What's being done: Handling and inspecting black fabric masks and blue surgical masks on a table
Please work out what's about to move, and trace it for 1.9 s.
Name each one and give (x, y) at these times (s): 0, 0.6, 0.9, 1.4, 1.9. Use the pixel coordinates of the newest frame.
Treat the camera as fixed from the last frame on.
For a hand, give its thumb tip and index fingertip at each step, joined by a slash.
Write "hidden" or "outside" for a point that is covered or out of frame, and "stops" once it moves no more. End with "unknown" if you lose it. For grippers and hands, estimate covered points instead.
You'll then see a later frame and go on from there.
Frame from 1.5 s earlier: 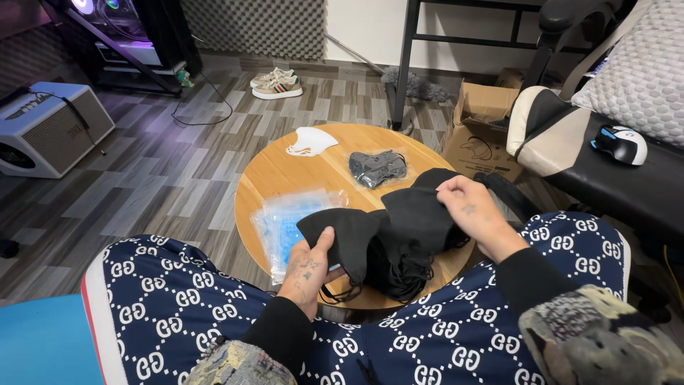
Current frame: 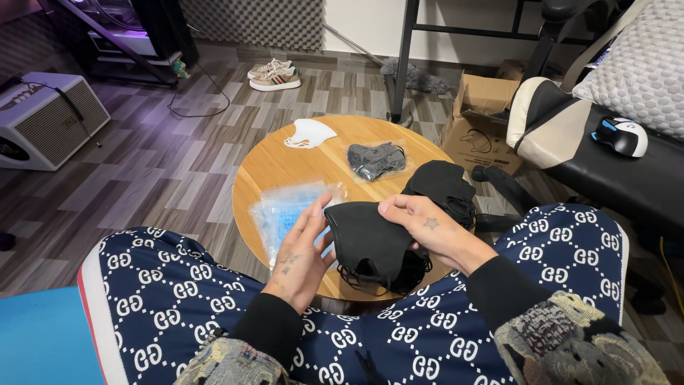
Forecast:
stack of black fabric masks: (363, 241) (363, 239) (356, 242) (342, 239) (339, 234)
black fabric mask: (371, 235) (368, 237) (359, 240) (344, 237) (341, 233)
left hand: (320, 207)/(331, 197) (344, 206)/(366, 222) (348, 228)/(355, 237) (331, 226)/(343, 234) (329, 224)/(343, 231)
right hand: (382, 208)/(375, 219) (374, 205)/(372, 224) (378, 207)/(377, 220) (407, 226)/(418, 201) (419, 202)/(421, 201)

